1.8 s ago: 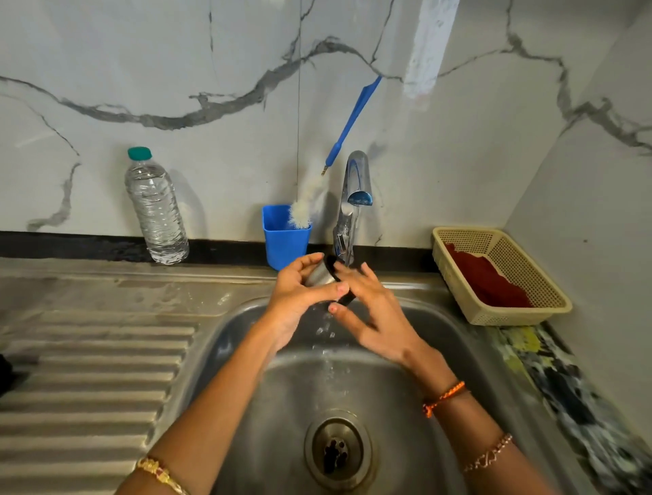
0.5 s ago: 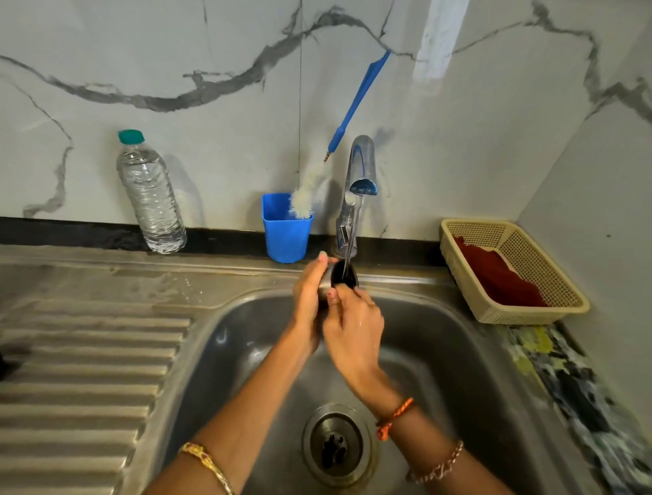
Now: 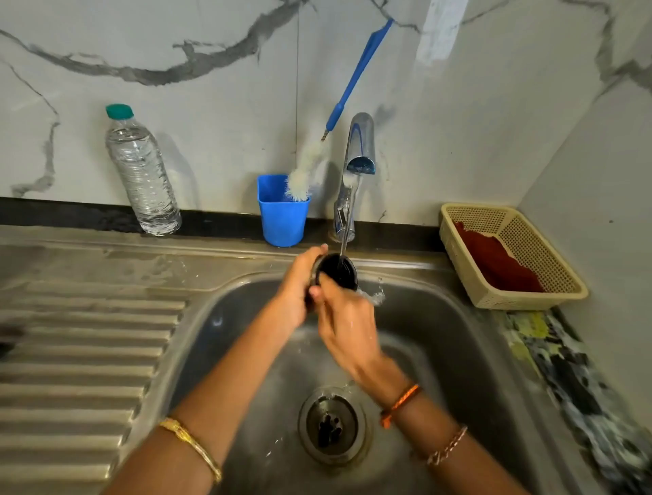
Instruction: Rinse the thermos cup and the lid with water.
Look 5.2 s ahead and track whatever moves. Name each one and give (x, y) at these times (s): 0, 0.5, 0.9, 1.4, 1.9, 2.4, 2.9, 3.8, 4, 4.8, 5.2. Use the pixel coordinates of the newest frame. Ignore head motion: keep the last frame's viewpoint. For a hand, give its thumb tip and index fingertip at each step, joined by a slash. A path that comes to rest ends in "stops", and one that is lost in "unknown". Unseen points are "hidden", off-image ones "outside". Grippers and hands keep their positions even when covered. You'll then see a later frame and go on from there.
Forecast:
small steel thermos cup lid: (333, 276) (319, 284) (333, 280) (334, 284) (320, 270) (335, 259) (346, 271) (335, 257) (340, 269) (336, 261) (343, 292)
left hand: (327, 245)/(332, 264) (326, 251)/(332, 274) (333, 238)/(340, 265) (332, 245)/(344, 260) (317, 244)/(317, 242) (324, 248)/(331, 240) (338, 269)/(345, 252) (340, 262)/(343, 243) (351, 296)/(352, 235) (327, 290)/(327, 234) (356, 335)/(331, 269)
right hand: (317, 275)/(314, 275) (333, 299)/(326, 296) (342, 301)/(337, 294) (341, 248)/(328, 265) (314, 276)/(320, 237) (321, 275)/(346, 231) (319, 297)/(339, 263) (339, 274)/(336, 216) (323, 297)/(339, 247) (315, 259)/(327, 241) (323, 309)/(347, 256)

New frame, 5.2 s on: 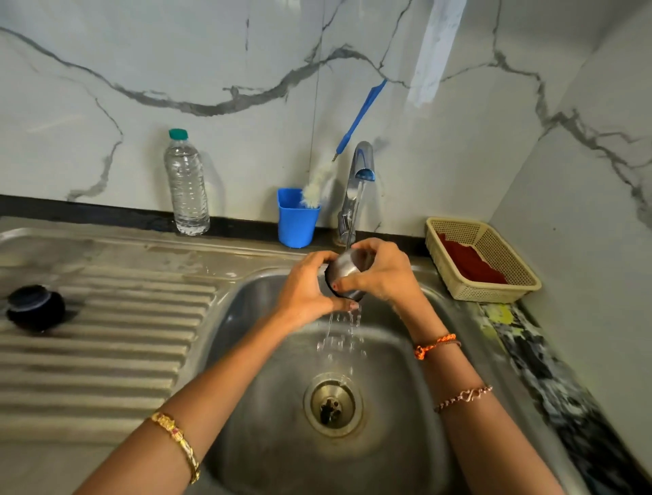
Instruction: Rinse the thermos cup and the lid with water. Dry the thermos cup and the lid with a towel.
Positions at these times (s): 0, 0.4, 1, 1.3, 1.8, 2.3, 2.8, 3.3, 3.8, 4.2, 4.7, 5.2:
small steel thermos cup lid: (348, 272) (315, 293) (97, 298) (106, 308) (115, 311) stops
red towel: (471, 262) (471, 262) (471, 262) (471, 262) (471, 262) (471, 262) (471, 262) (471, 262) (471, 262) (471, 262) (471, 262) (453, 253)
left hand: (358, 306)/(339, 257) (322, 326)/(300, 277) (94, 336)/(79, 293) (85, 341)/(93, 305) (64, 341)/(89, 305) (176, 292)/(181, 275) (307, 286)/(310, 278) (325, 279)/(326, 273) (317, 296)/(320, 297) (275, 314)/(281, 315) (316, 360)/(321, 339) (335, 317)/(338, 311)
right hand: (334, 282)/(351, 246) (297, 306)/(320, 264) (70, 320)/(110, 253) (84, 328)/(121, 265) (93, 334)/(130, 278) (251, 270)/(249, 275) (363, 261)/(368, 268) (344, 220)/(351, 233) (335, 315)/(335, 303) (300, 361)/(305, 308) (475, 249)/(479, 241) (451, 265)/(463, 263)

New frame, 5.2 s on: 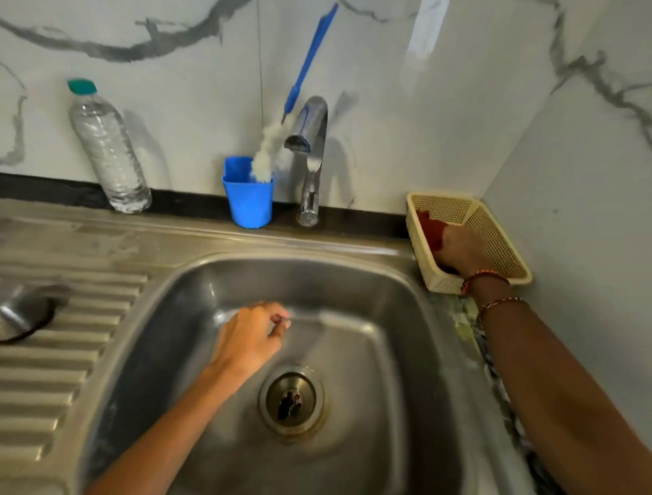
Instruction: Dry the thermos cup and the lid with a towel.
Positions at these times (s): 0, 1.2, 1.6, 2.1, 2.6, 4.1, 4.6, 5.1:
red towel: (435, 236) (86, 358) outside outside outside outside outside outside
left hand: (285, 313)/(291, 306) (51, 369)/(65, 343) outside outside outside outside outside outside
right hand: (431, 251)/(446, 248) (109, 312)/(111, 316) outside outside outside outside outside outside

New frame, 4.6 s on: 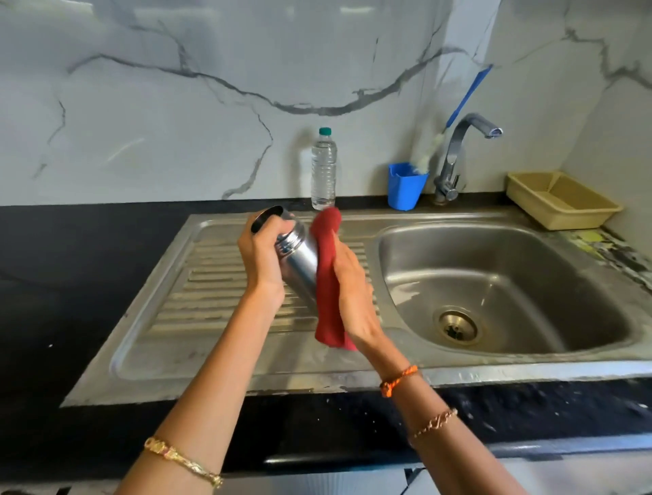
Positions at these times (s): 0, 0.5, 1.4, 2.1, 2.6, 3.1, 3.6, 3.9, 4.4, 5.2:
steel thermos flask: (304, 267) (312, 275) (300, 278) (299, 305) (299, 292) (308, 291) (314, 289) (326, 284) (321, 296) (317, 291)
red towel: (330, 279) (345, 316) (315, 299) (339, 343) (320, 317) (335, 321) (328, 308) (345, 322) (352, 339) (302, 297)
left hand: (294, 224)/(289, 218) (291, 229)/(290, 206) (296, 235)/(281, 221) (271, 263)/(270, 246) (278, 238)/(261, 239) (293, 237)/(272, 232) (300, 239)/(278, 235) (310, 244)/(300, 221) (291, 234)/(263, 226) (293, 234)/(281, 222)
right hand: (332, 251)/(321, 224) (355, 280)/(343, 258) (331, 262)/(313, 243) (359, 302)/(335, 295) (316, 303)/(328, 263) (337, 299)/(342, 263) (332, 285)/(337, 252) (363, 275)/(362, 246) (367, 290)/(356, 274) (313, 235)/(302, 214)

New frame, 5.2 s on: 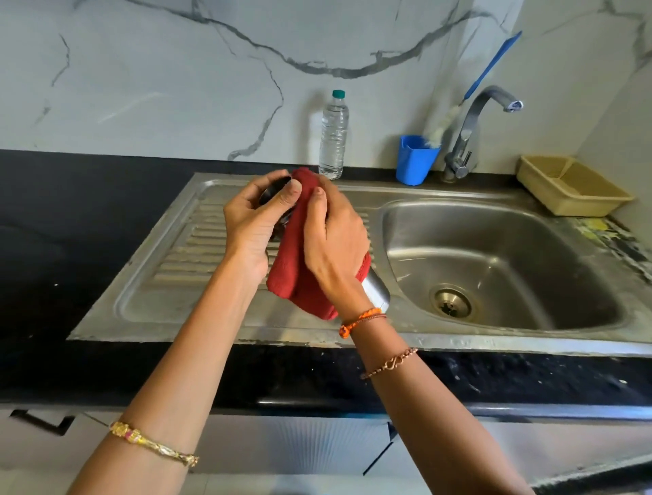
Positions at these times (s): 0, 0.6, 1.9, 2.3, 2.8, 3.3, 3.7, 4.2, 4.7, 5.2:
steel thermos flask: (321, 245) (328, 244) (339, 250) (337, 247) (331, 248) (330, 243) (329, 251) (322, 242) (306, 245) (305, 244)
red towel: (306, 250) (321, 257) (359, 300) (317, 254) (328, 268) (323, 263) (352, 302) (343, 288) (341, 296) (334, 286)
left hand: (302, 184)/(290, 172) (319, 203)/(303, 162) (325, 210)/(318, 177) (299, 222)/(312, 181) (328, 219)/(305, 183) (316, 212)/(303, 173) (334, 205)/(287, 175) (322, 213)/(279, 180) (300, 177)/(273, 179) (293, 199)/(270, 185)
right hand: (321, 186)/(311, 168) (342, 199)/(326, 178) (387, 256)/(366, 242) (340, 194)/(327, 175) (353, 207)/(337, 185) (347, 202)/(329, 183) (378, 250)/(356, 253) (369, 244)/(348, 246) (353, 238)/(332, 248) (344, 224)/(328, 234)

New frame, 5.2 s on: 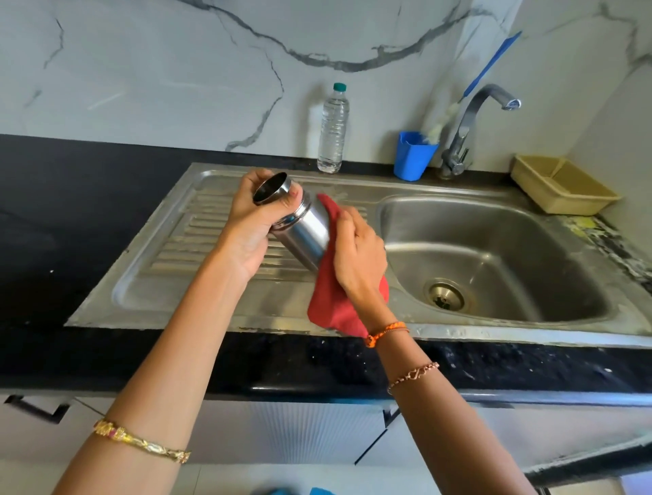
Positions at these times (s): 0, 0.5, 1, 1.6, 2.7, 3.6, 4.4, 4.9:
steel thermos flask: (310, 234) (312, 234) (314, 232) (311, 237) (315, 183) (443, 166) (418, 151) (421, 168)
red towel: (336, 276) (326, 264) (313, 244) (314, 259) (379, 239) (418, 252) (408, 263) (377, 235)
left hand: (299, 189)/(276, 174) (321, 180)/(293, 166) (316, 182)/(297, 168) (305, 186)/(285, 170) (287, 121)/(259, 97) (443, 126)/(401, 95) (401, 97)/(362, 78) (411, 151)/(376, 131)
right hand: (348, 215)/(331, 224) (339, 209)/(327, 180) (328, 178)/(310, 162) (330, 190)/(314, 171) (347, 177)/(331, 201) (459, 201)/(428, 212) (440, 199)/(407, 222) (437, 198)/(388, 196)

